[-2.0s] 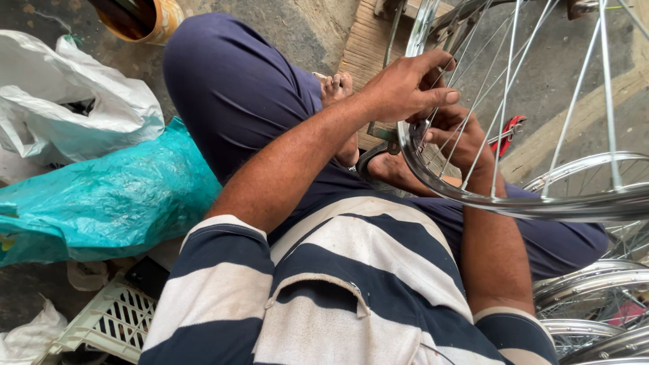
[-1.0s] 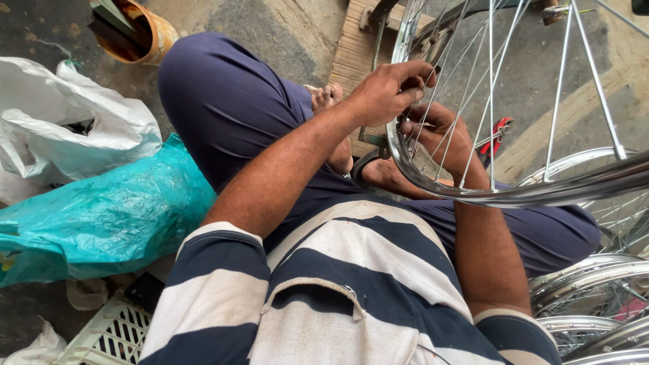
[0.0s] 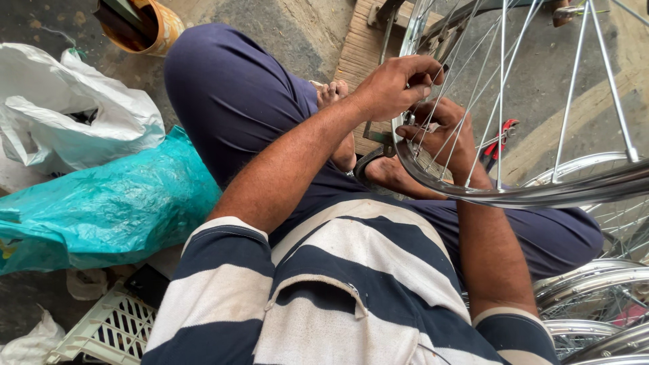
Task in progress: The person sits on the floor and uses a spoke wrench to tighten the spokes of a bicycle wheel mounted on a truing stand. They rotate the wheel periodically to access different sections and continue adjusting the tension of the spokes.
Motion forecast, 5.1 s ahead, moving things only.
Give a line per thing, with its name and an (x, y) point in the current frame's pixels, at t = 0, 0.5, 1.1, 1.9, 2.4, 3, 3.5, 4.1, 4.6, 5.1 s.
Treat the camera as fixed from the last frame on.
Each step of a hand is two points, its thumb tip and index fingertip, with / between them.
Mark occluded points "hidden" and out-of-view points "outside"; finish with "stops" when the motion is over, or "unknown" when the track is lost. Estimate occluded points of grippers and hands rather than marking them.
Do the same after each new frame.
chrome spoked bicycle wheel: (527, 89) (527, 88) (522, 86) (525, 86) (529, 77) outside outside (515, 114) (503, 121) (523, 120)
small round metal spoke wrench: (409, 122) (412, 122) (411, 126) (415, 125) (414, 120) hidden hidden (469, 139) (465, 134) (459, 135)
left hand: (427, 90)/(434, 82) (433, 103)/(427, 40) (436, 110)/(430, 48) (433, 106)/(425, 51) (416, 105)/(420, 93) (379, 127)/(375, 114) (431, 111)/(434, 106) (387, 176)/(395, 163) (389, 179)/(393, 165) (419, 209)/(420, 192)
right hand: (401, 132)/(412, 115) (417, 120)/(419, 107) (418, 122)/(415, 111) (425, 126)/(428, 112) (410, 127)/(409, 114) (390, 129)/(385, 102) (403, 112)/(400, 106) (468, 138)/(475, 131) (472, 131)/(477, 125) (464, 132)/(471, 126)

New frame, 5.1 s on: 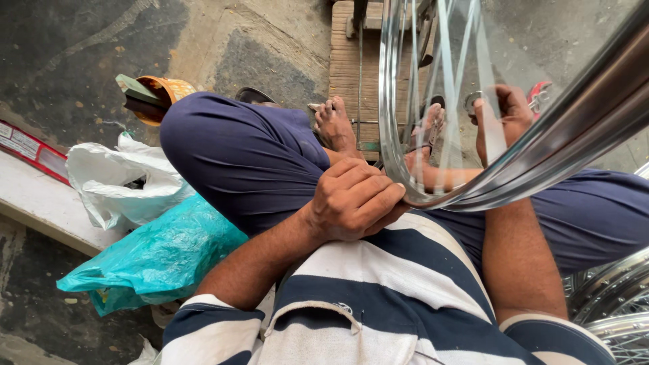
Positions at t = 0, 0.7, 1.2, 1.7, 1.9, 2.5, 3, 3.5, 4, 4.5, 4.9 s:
chrome spoked bicycle wheel: (492, 86) (492, 77) (521, 44) (520, 39) (516, 31) (526, 12) (494, 24) (504, 19) outside outside outside
small round metal spoke wrench: (476, 103) (468, 96) (420, 103) (407, 111) (411, 111) (425, 91) (420, 126) (410, 102) (407, 115) (397, 130) (416, 120)
left hand: (408, 202)/(400, 187) (403, 200)/(394, 178) (424, 68)/(410, 35) (418, 64)/(419, 64) (421, 74)/(417, 72) (426, 96)/(412, 81) (428, 146)/(427, 128) (415, 116)/(413, 90) (403, 129)/(418, 108) (404, 135)/(405, 119) (403, 128)/(402, 109)
right hand: (480, 98)/(487, 90) (469, 95)/(474, 85) (419, 91)/(421, 81) (405, 108)/(402, 98) (416, 106)/(409, 97) (412, 136)/(424, 120) (420, 159)/(428, 160) (428, 152)/(432, 153) (431, 158)/(439, 153) (414, 168)/(415, 149) (426, 141)/(421, 122)

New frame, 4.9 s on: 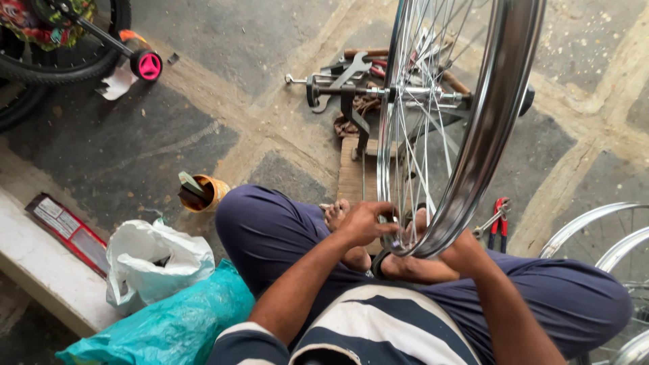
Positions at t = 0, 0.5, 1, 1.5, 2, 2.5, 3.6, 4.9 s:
chrome spoked bicycle wheel: (453, 103) (464, 180) (454, 192) (457, 200) (458, 199) (454, 195) (477, 167) (476, 166)
small round metal spoke wrench: (409, 222) (425, 214) (441, 207) (441, 208) (439, 206) (435, 209) hidden hidden
left hand: (398, 230)/(397, 215) (393, 210)/(393, 204) (399, 262)/(397, 252) (384, 253)/(385, 243) (386, 252)/(385, 241) (397, 262)/(390, 251) (415, 187)/(401, 156) (415, 188)/(403, 157)
right hand: (418, 240)/(413, 225) (398, 217)/(395, 200) (434, 210)/(440, 198) (431, 210)/(441, 197) (428, 209)/(439, 197) (426, 208)/(437, 201) (400, 210)/(403, 195) (406, 205)/(407, 195)

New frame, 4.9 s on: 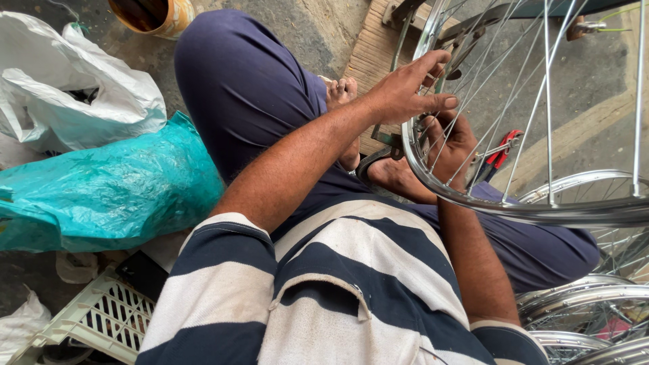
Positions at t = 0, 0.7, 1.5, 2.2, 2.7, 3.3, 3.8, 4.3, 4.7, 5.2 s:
chrome spoked bicycle wheel: (537, 99) (537, 101) (541, 97) (538, 96) (537, 100) (535, 102) (536, 100) (529, 103) (541, 127) (557, 133)
left hand: (452, 103)/(445, 54) (449, 103)/(445, 55) (445, 103)/(445, 99) (446, 101)/(443, 101) (446, 102)/(442, 102) (445, 102)/(440, 103) (438, 128)/(436, 117) (421, 115)/(418, 99) (459, 115)/(450, 106) (464, 210)/(464, 197)
right hand: (429, 120)/(434, 109) (414, 113)/(426, 116) (430, 128)/(430, 113) (434, 131)/(432, 119) (434, 127)/(435, 111) (436, 126)/(433, 115) (429, 134)/(437, 123) (423, 148)/(434, 126) (410, 129)/(415, 117) (456, 138)/(463, 132)

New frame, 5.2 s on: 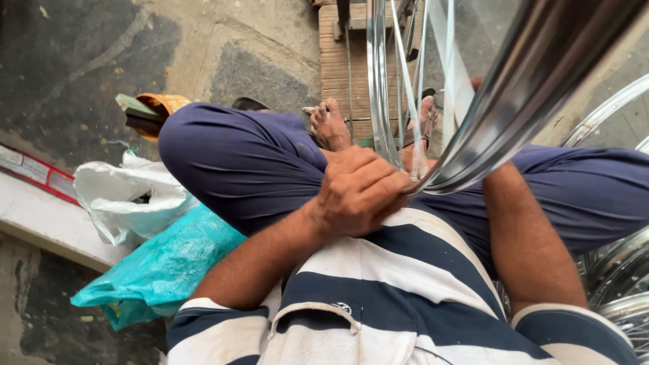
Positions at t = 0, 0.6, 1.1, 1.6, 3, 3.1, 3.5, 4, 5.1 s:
chrome spoked bicycle wheel: (472, 73) (473, 84) (472, 86) (474, 88) (468, 86) (466, 86) (483, 67) (486, 55) (506, 37)
small round metal spoke wrench: hidden hidden (445, 107) (448, 106) (439, 113) (444, 115) (427, 106) (400, 119) (401, 109)
left hand: (412, 188)/(404, 176) (382, 171)/(379, 157) (382, 171)/(378, 157) (384, 173)/(379, 159) (412, 201)/(398, 183) (403, 209)/(390, 180) (393, 84)/(371, 41) (405, 82)/(406, 58) (416, 74)/(392, 27)
right hand: (446, 97)/(453, 87) (452, 106)/(463, 98) (450, 107)/(457, 98) (446, 105)/(456, 100) (438, 113)/(433, 107) (437, 114)/(433, 108) (427, 109)/(426, 91) (398, 115)/(395, 100) (402, 96)/(399, 90)

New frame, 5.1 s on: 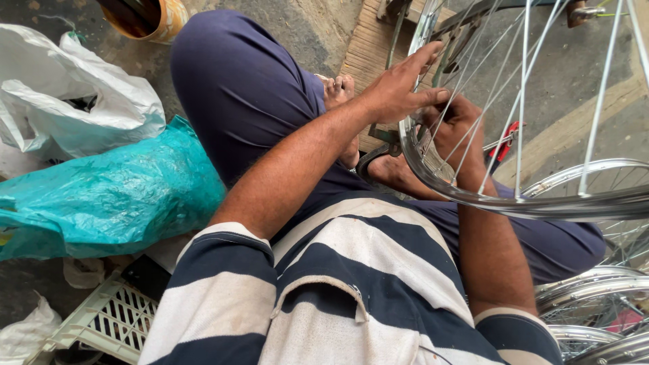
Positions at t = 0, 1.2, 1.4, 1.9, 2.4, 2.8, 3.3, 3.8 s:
chrome spoked bicycle wheel: (535, 96) (538, 85) (566, 33) outside outside outside outside outside
small round metal spoke wrench: (421, 122) (413, 120) hidden hidden hidden (402, 128) hidden hidden
left hand: (448, 95)/(440, 41) (442, 100)/(437, 46) (434, 103)/(431, 49) (429, 114)/(423, 67) (427, 114)/(416, 71) (428, 114)/(418, 71) (427, 114)/(417, 72) (553, 148)/(530, 124)
right hand: (428, 110)/(427, 103) (414, 115)/(414, 111) (409, 119)/(414, 111) (408, 119)/(406, 110) (403, 120)/(403, 110) (400, 128)/(404, 114) (394, 127)/(397, 110) (428, 127)/(436, 111)

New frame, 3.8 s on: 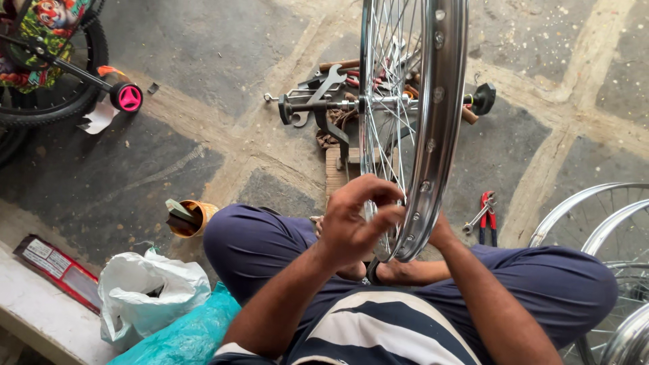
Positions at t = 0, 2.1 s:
right hand: (404, 216)/(404, 202) (421, 200)/(422, 197)

